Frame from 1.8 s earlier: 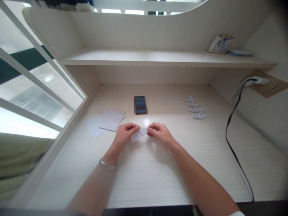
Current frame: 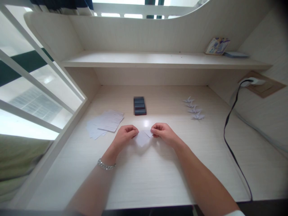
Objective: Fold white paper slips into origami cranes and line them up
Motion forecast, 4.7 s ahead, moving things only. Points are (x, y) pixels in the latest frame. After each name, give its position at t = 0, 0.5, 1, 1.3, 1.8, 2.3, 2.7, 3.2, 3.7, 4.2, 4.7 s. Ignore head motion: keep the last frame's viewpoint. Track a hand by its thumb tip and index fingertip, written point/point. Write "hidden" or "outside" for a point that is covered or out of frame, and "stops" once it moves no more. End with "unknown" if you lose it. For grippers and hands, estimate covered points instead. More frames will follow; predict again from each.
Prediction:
partly folded white paper slip: (144, 137) (143, 127) (143, 135) (143, 137) (142, 139) (142, 139) (142, 139) (142, 139) (142, 138) (143, 134) (142, 131)
left hand: (139, 132)/(139, 134) (140, 129)/(141, 128) (141, 132)/(143, 132) (140, 133)/(143, 131) (141, 133)/(143, 132) (140, 132)/(142, 129) stops
right hand: (151, 131)/(152, 133) (151, 125)/(148, 129) (147, 131)/(146, 133) (148, 133)/(143, 130) (146, 134)/(144, 133) (146, 136)/(144, 133) (145, 136)/(143, 134) (146, 135)/(143, 133) (144, 134)/(143, 135) (145, 133)/(143, 132) (145, 132)/(144, 129)

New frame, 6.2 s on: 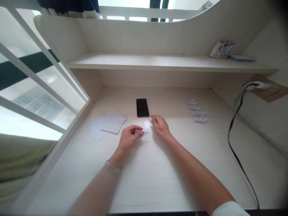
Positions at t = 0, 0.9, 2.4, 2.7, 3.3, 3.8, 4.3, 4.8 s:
partly folded white paper slip: (143, 134) (145, 136) (147, 137) (147, 139) stops
left hand: (143, 132)/(142, 130) (147, 134)/(145, 131) (147, 134)/(145, 131) (148, 135)/(146, 132) (148, 134)/(147, 133) (148, 134)/(148, 134) (148, 135)/(148, 135) (147, 133)/(148, 136)
right hand: (154, 118)/(151, 116) (148, 135)/(146, 134) (153, 133)/(150, 132) (151, 135)/(149, 134) (151, 135)/(151, 138) stops

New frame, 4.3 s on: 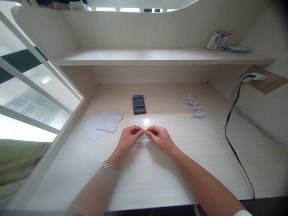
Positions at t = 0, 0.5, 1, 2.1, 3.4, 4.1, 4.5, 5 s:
partly folded white paper slip: (144, 137) (143, 137) (142, 135) (146, 139) (143, 134) (144, 143) (148, 143) (148, 142)
left hand: (144, 132)/(144, 132) (143, 130)/(144, 133) (140, 129)/(140, 131) (146, 133)/(145, 136) (142, 130)/(141, 131) (145, 135)/(146, 137) (141, 138)/(144, 140) (142, 136)/(143, 139)
right hand: (148, 133)/(146, 135) (147, 133)/(147, 136) (147, 132)/(147, 136) (149, 136)/(148, 138) (151, 136)/(149, 138) (148, 134)/(148, 136) (153, 135)/(153, 136) (153, 134)/(153, 136)

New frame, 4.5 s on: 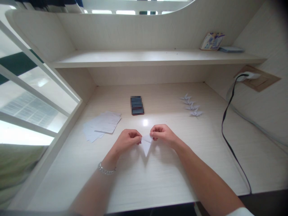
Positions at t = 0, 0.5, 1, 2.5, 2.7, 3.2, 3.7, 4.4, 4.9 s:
partly folded white paper slip: (146, 143) (147, 143) (147, 142) (143, 131) (141, 129) (142, 128) (142, 129) (142, 129) (147, 130)
left hand: (140, 139)/(143, 141) (141, 137)/(142, 139) (145, 137)/(145, 138) (147, 135)/(145, 134) (144, 133)/(144, 133) (144, 133)/(144, 126) (142, 130)/(144, 125) (142, 131)/(142, 123) (149, 137)/(147, 125)
right hand: (151, 135)/(151, 136) (151, 134)/(152, 136) (149, 132)/(150, 134) (146, 134)/(144, 134) (147, 132)/(144, 132) (147, 134)/(144, 131) (146, 134)/(144, 131) (147, 131)/(144, 130) (150, 133)/(145, 129)

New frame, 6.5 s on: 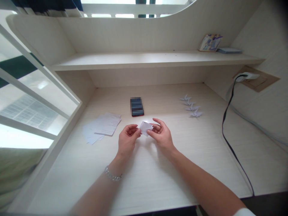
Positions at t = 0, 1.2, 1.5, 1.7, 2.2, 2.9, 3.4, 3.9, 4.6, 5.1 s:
partly folded white paper slip: (145, 128) (146, 135) (146, 135) (146, 135) (146, 135) (147, 134) (146, 135) (147, 133) (144, 127) (144, 126)
left hand: (141, 131)/(137, 126) (145, 135)/(144, 129) (145, 135)/(145, 128) (145, 135)/(146, 127) (146, 135)/(146, 128) (148, 138)/(145, 128) (143, 132)/(144, 131) (149, 138)/(147, 139) (146, 133)/(143, 128) (146, 132)/(143, 128)
right hand: (148, 131)/(153, 120) (148, 131)/(147, 127) (148, 131)/(147, 127) (148, 131)/(146, 127) (148, 131)/(148, 126) (150, 129)/(151, 125) (149, 130)/(150, 126) (151, 128)/(152, 126) (147, 132)/(150, 127) (149, 129)/(152, 125)

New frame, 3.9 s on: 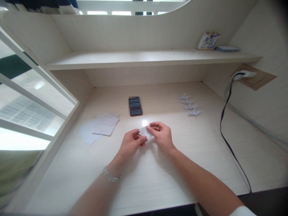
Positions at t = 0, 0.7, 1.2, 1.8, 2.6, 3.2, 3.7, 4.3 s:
partly folded white paper slip: (145, 132) (142, 127) (143, 125) (142, 126) (144, 126) (143, 130) (140, 131) (142, 133)
left hand: (148, 137)/(145, 138) (145, 132)/(142, 127) (145, 131)/(142, 127) (144, 132)/(141, 127) (144, 133)/(139, 127) (135, 126)/(135, 128) (142, 133)/(139, 127) (144, 134)/(141, 130)
right hand: (149, 127)/(150, 125) (145, 131)/(148, 126) (148, 128)/(151, 124) (145, 131)/(146, 127) (144, 133)/(146, 125) (145, 138)/(145, 128) (145, 134)/(145, 129) (144, 132)/(145, 132)

